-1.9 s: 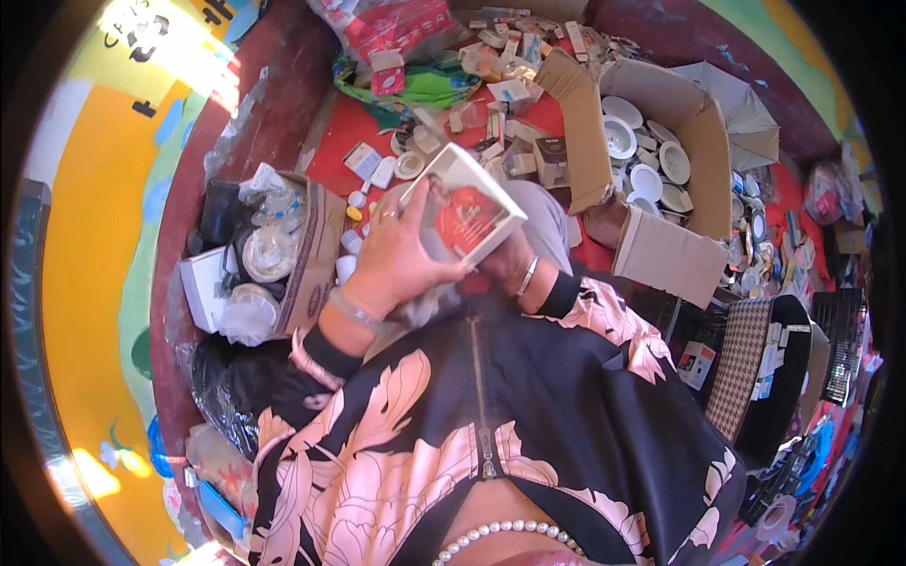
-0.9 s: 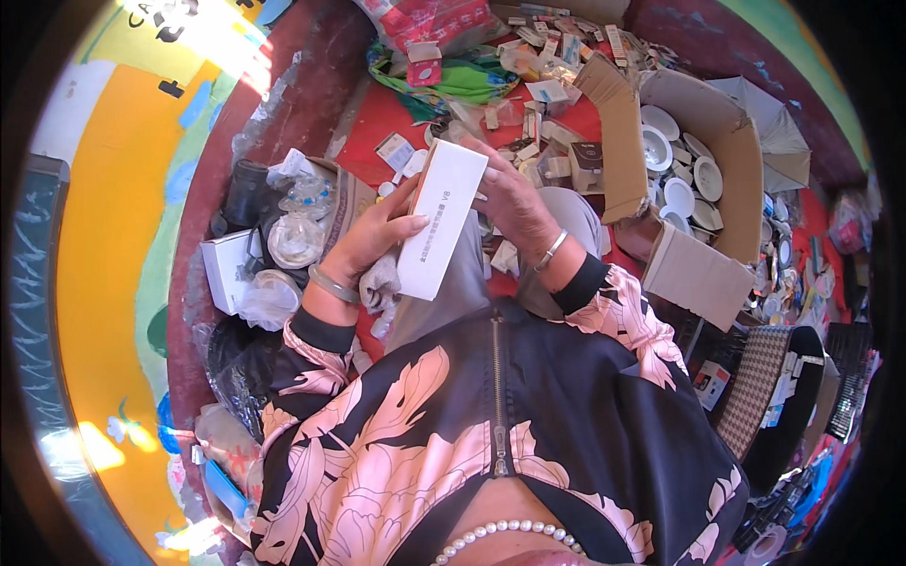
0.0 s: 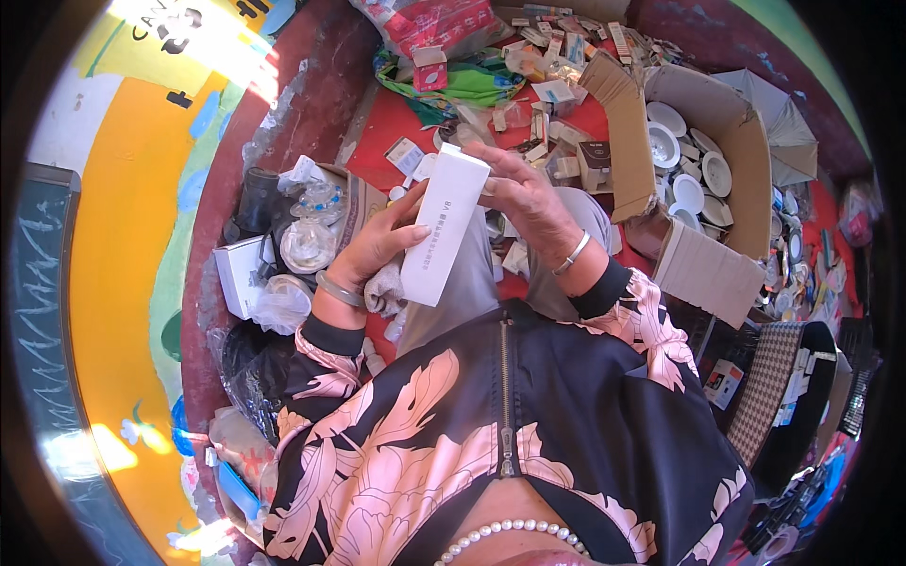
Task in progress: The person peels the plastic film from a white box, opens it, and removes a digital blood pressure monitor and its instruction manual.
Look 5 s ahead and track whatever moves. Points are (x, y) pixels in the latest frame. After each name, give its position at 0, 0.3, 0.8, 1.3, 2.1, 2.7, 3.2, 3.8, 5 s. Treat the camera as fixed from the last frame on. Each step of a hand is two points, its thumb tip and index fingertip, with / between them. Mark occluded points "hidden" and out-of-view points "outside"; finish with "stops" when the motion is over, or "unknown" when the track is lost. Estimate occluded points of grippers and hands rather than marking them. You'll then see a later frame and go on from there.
white product box with printed picture: (444, 224) (445, 224) (478, 226) (494, 273) (547, 210) (522, 229) (520, 226) (512, 249) (499, 278)
gray cloth rag: (385, 290) (385, 289) (393, 275) (443, 282) (473, 296) (467, 284) (473, 285) hidden hidden
left hand: (425, 231)/(435, 189) (429, 230)/(438, 186) (456, 238)/(463, 187) (497, 244)/(477, 219) (460, 228)/(481, 231) (458, 203)/(480, 168) (457, 210)/(478, 169) (460, 247)/(493, 195) (476, 291)/(497, 209)
right hand: (488, 179)/(466, 150) (489, 178)/(471, 149) (547, 213)/(507, 134) (524, 272)/(482, 195) (578, 221)/(543, 173) (561, 273)/(533, 197) (560, 282)/(533, 195) (544, 318)/(515, 186) (524, 346)/(473, 232)

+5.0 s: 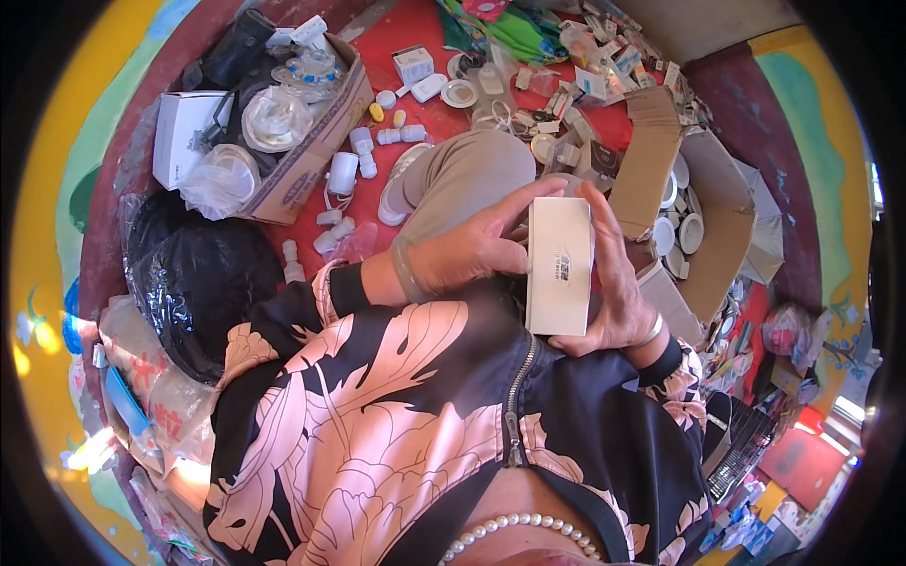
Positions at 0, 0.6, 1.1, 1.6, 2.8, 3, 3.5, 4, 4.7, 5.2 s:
white product box with printed picture: (559, 266) (563, 284) (559, 278) (565, 278) (568, 298) (563, 306) (522, 253) (517, 275) (533, 274) (567, 246)
left hand: (530, 269)/(566, 187) (534, 240)/(567, 207) (533, 239)/(567, 202) (548, 240)/(575, 203) (544, 225)/(570, 208) (542, 220)/(553, 196) (507, 156)/(509, 140) (497, 203)/(512, 177) (541, 199)/(553, 168) (562, 214)/(581, 180)
right hand: (549, 340)/(585, 218) (559, 265)/(563, 201) (545, 245)/(550, 201) (555, 247)/(565, 202) (562, 247)/(560, 214) (551, 247)/(549, 226) (460, 153)/(477, 167) (477, 217)/(486, 206) (503, 242)/(533, 218) (576, 297)/(577, 254)

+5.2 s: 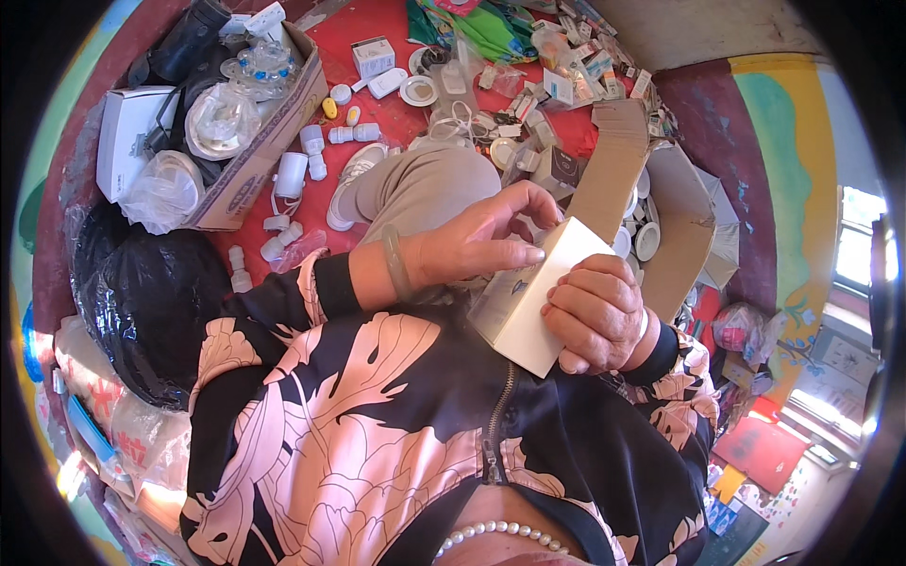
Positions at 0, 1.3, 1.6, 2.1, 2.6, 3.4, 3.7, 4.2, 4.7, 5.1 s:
white product box with printed picture: (538, 297) (539, 299) (474, 229) (439, 215) (461, 231) (484, 231) (514, 233) (505, 227) (509, 268) (507, 269)
left hand: (534, 261)/(556, 221) (524, 262)/(555, 229) (405, 170)/(442, 137) (395, 175)/(414, 153) (362, 168)/(395, 172) (379, 177)/(424, 165) (444, 203)/(446, 144) (465, 210)/(454, 135) (477, 282)/(485, 163) (475, 294)/(491, 169)
right hand: (545, 354)/(548, 309) (603, 228)/(577, 227) (474, 171)/(498, 97) (452, 282)/(465, 179) (484, 296)/(503, 197) (506, 263)/(515, 177) (564, 251)/(522, 197) (538, 258)/(521, 178) (518, 263)/(519, 137) (515, 274)/(520, 178)

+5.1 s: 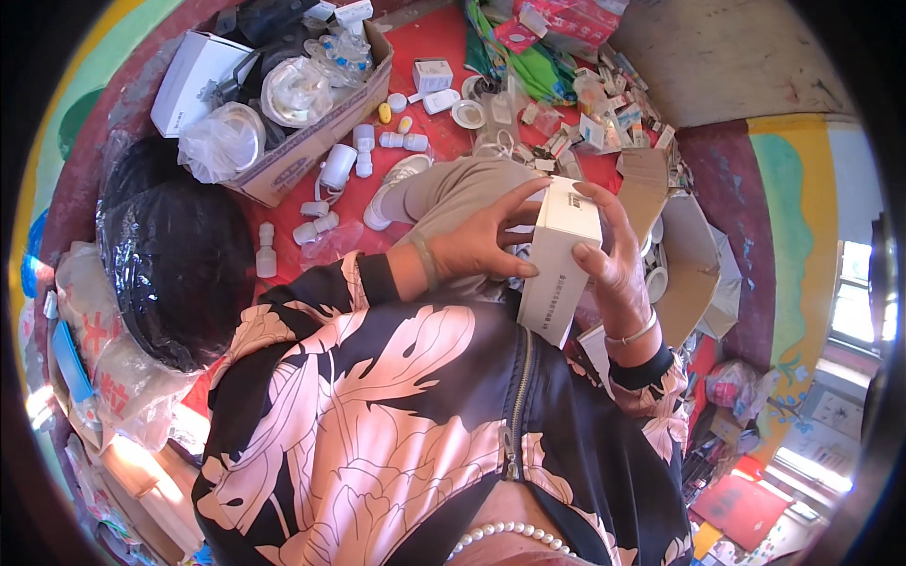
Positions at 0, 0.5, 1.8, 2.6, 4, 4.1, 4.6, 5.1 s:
white product box with printed picture: (559, 259) (573, 255) (552, 270) (567, 277) (557, 290) (579, 272) (581, 240) (505, 228)
left hand: (530, 277)/(549, 181) (547, 240)/(574, 189) (533, 260)/(579, 219) (559, 246)/(577, 218) (551, 266)/(578, 219) (551, 247)/(572, 210) (591, 191)/(604, 178) (501, 148)/(528, 160)
right hand: (578, 251)/(576, 188) (584, 296)/(603, 200) (533, 327)/(564, 248) (544, 338)/(579, 255) (548, 278)/(560, 261) (577, 238)/(586, 230) (623, 154)/(607, 171) (519, 114)/(519, 151)

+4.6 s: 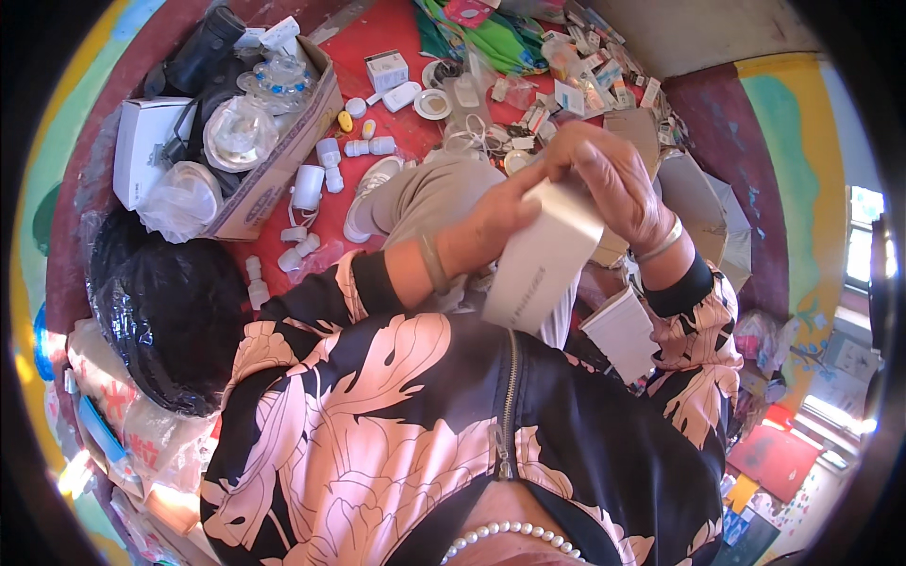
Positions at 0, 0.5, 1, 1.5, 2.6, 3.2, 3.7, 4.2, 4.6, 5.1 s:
white product box with printed picture: (542, 259) (461, 249) (442, 248) (418, 232) (414, 204) (424, 195) (483, 201) (526, 263) (529, 272) (484, 275)
left hand: (543, 204)/(570, 170) (443, 158)/(481, 161) (453, 169)/(493, 177) (429, 120)/(469, 146) (390, 199)/(415, 178) (407, 287)/(417, 260) (400, 276)/(416, 243) (441, 255)/(465, 266) (437, 266)/(456, 278) (446, 258)/(474, 251)
right hand: (578, 150)/(566, 168) (451, 117)/(464, 156) (449, 117)/(465, 161) (418, 256)/(396, 228) (330, 291)/(350, 277) (350, 269)/(369, 255) (331, 248)/(363, 243) (443, 259)/(458, 254) (439, 274)/(456, 273) (486, 268)/(486, 246)

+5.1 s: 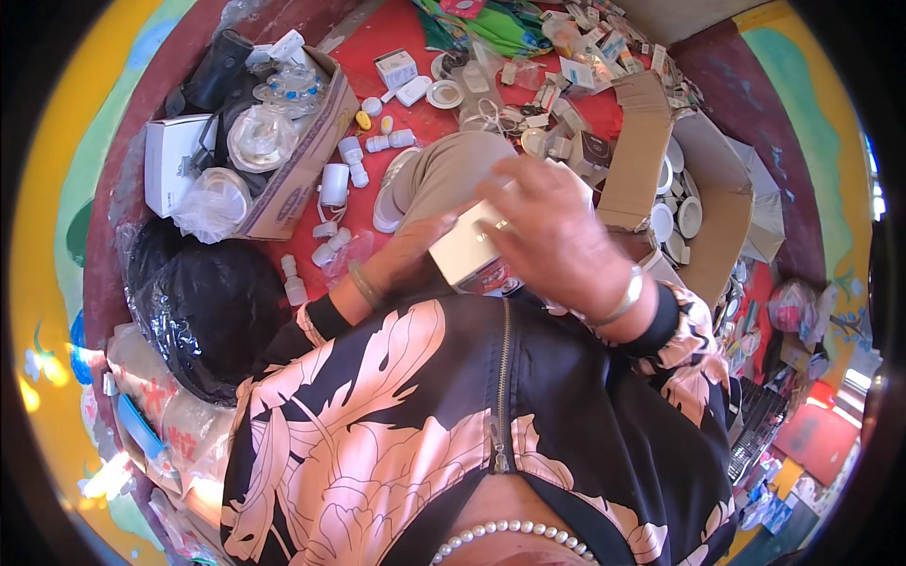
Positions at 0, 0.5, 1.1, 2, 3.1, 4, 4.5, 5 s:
white product box with printed picture: (495, 233) (487, 229) (475, 230) (458, 233) (441, 216) (403, 290) (419, 290) (461, 220)
left hand: (459, 222)/(489, 217) (494, 169)/(521, 187) (492, 157)/(528, 181) (473, 154)/(506, 171) (365, 161)/(420, 165) (376, 282)/(464, 238) (398, 274)/(461, 231) (468, 155)/(511, 159)
right hand: (492, 221)/(488, 199) (525, 188)/(539, 146) (513, 202)/(524, 157) (475, 212)/(487, 155) (506, 158)/(504, 154) (538, 241)/(514, 240) (506, 321)/(494, 257) (531, 238)/(518, 152)

